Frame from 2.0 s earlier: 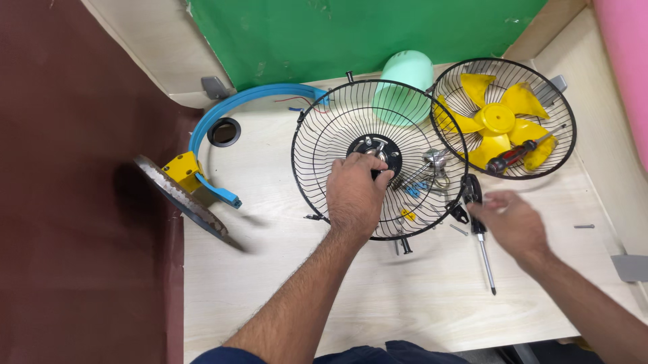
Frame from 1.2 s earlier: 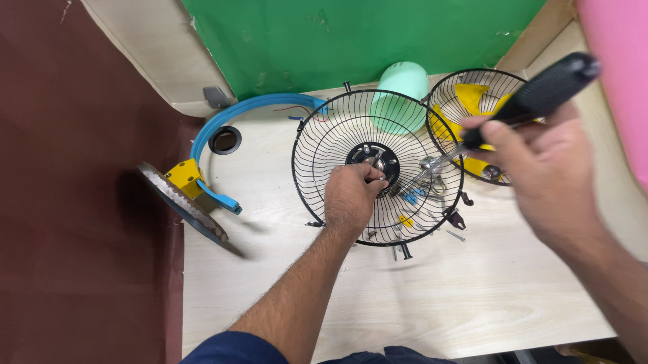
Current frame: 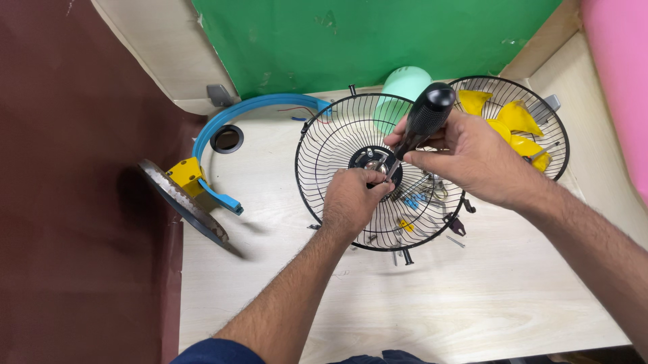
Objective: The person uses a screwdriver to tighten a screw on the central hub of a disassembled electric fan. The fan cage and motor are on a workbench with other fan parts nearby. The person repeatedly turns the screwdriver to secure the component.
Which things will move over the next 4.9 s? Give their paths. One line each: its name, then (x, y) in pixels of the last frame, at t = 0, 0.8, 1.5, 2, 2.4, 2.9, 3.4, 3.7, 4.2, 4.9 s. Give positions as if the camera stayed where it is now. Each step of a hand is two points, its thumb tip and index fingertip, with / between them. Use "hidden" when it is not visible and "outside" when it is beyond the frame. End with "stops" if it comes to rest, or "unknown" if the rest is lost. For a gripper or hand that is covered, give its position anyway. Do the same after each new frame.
large black-handled screwdriver: (415, 133) (426, 128) (420, 127) (427, 123) (423, 126) (420, 135) (421, 127) (414, 128) (419, 122) (415, 126)
left hand: (391, 189)/(386, 190) (388, 200)/(372, 160) stops
right hand: (408, 156)/(402, 132) (413, 152)/(407, 134) (410, 152)/(402, 133) (413, 147)/(406, 129) (410, 149)/(403, 132) (411, 162)/(400, 144) (397, 160)/(407, 138) (397, 159)/(391, 142) (401, 149)/(400, 128) (405, 154)/(398, 138)

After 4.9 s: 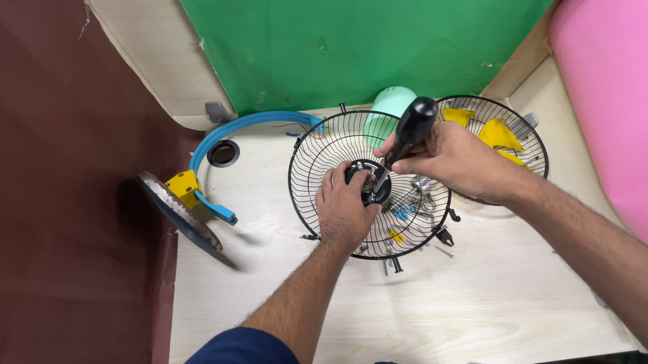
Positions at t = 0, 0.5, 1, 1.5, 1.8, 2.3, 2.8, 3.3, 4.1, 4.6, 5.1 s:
right hand: (395, 169)/(388, 154) (396, 164)/(392, 152) (380, 167)/(386, 158) (384, 169)/(401, 157) (391, 165)/(383, 150) (394, 161)/(387, 149) (392, 170)/(386, 154) (387, 170)/(379, 153) (382, 172)/(392, 161) (382, 173)/(387, 159) (391, 168)/(387, 152)

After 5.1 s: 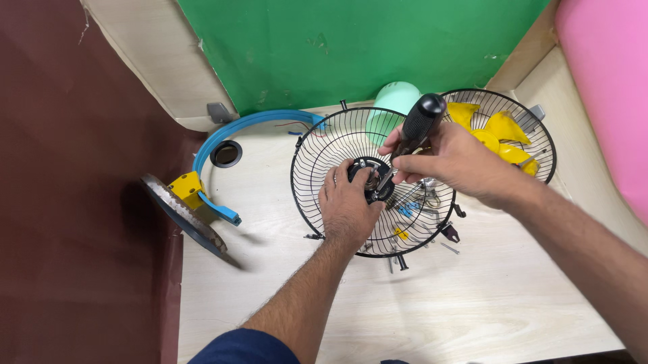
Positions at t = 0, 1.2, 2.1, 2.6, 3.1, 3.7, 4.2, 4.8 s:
large black-handled screwdriver: (412, 138) (422, 139) (407, 142) (411, 139) (416, 139) (451, 99) (403, 183) (399, 190)
left hand: (382, 208)/(366, 172) (383, 207)/(367, 171) (382, 208)/(364, 170) (385, 208)/(366, 172) (384, 200)/(362, 168) (383, 196)/(374, 197) (379, 206)/(368, 189) (381, 210)/(349, 168)
right hand: (394, 165)/(390, 148) (397, 168)/(414, 156) (390, 166)/(402, 156) (390, 161)/(397, 146) (393, 166)/(397, 153) (424, 114)/(420, 111) (390, 194)/(394, 192) (388, 200)/(393, 198)

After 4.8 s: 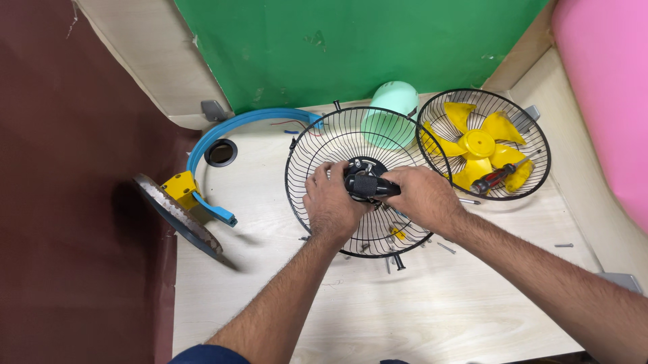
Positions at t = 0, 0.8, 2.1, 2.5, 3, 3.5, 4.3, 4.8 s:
large black-handled screwdriver: (393, 189) (387, 187) (384, 185) (405, 157) (414, 137) (409, 136) (404, 136) (401, 135)
left hand: (375, 209)/(343, 167) (372, 205)/(363, 167) (372, 202)/(361, 168) (373, 205)/(360, 188) (371, 207)/(366, 195) stops
right hand: (382, 199)/(387, 196) (376, 198)/(384, 195) (373, 198)/(382, 191) (381, 154)/(391, 169) (400, 151)/(402, 138) (397, 151)/(399, 136) (393, 155)/(390, 139) (389, 157)/(389, 144)

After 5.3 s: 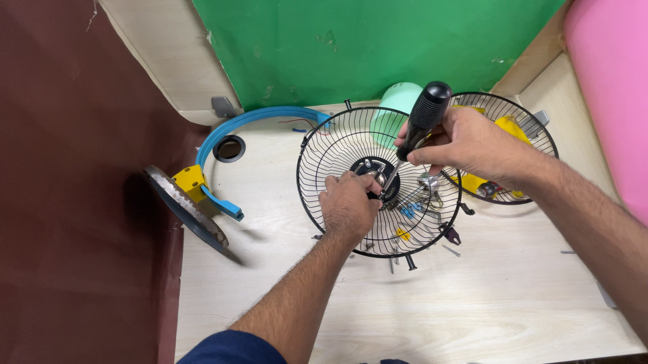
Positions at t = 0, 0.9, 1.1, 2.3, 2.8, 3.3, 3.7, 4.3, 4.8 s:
large black-handled screwdriver: (414, 135) (423, 146) (419, 149) (428, 138) (428, 145) (426, 153) (431, 160) (433, 163) (405, 142)
left hand: (381, 207)/(376, 198) (380, 209)/(369, 181) (380, 209)/(371, 179) (381, 209)/(371, 177) (393, 216)/(374, 180) (400, 238)/(386, 203) (397, 235)/(388, 220) (396, 241)/(387, 235) (375, 212)/(352, 175)
right hand: (408, 156)/(403, 141) (398, 170)/(402, 156) (406, 171)/(403, 155) (402, 154)/(414, 154) (401, 160)/(404, 156) (400, 168)/(404, 161) (400, 172)/(404, 164) (402, 175)/(406, 167) (397, 163)/(389, 146)

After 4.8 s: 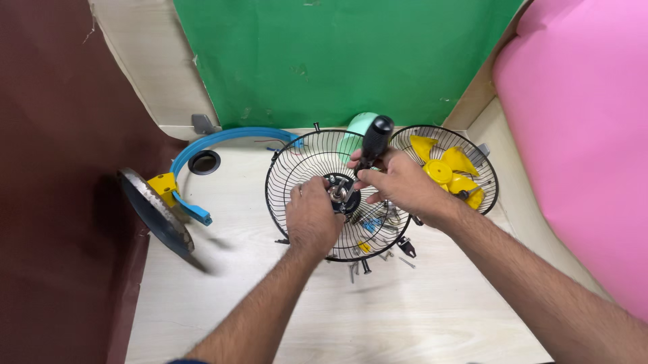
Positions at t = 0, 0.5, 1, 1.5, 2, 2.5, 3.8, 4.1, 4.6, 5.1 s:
large black-handled screwdriver: (368, 158) (365, 164) (351, 158) (368, 158) (383, 162) (396, 157) (428, 191) (404, 156) (398, 204) (410, 195)
left hand: (341, 220)/(323, 186) (354, 223)/(337, 193) (354, 221)/(337, 189) (354, 219)/(338, 189) (350, 219)/(335, 186) (352, 216)/(336, 185) (354, 222)/(343, 185) (353, 218)/(343, 187) (350, 208)/(337, 196) (354, 201)/(346, 194)
right hand: (360, 174)/(355, 161) (363, 184)/(363, 168) (342, 178)/(340, 165) (357, 177)/(369, 173) (374, 176)/(370, 164) (377, 171)/(383, 164) (401, 174)/(411, 191) (393, 140)/(385, 163) (375, 212)/(374, 200) (391, 203)/(388, 191)

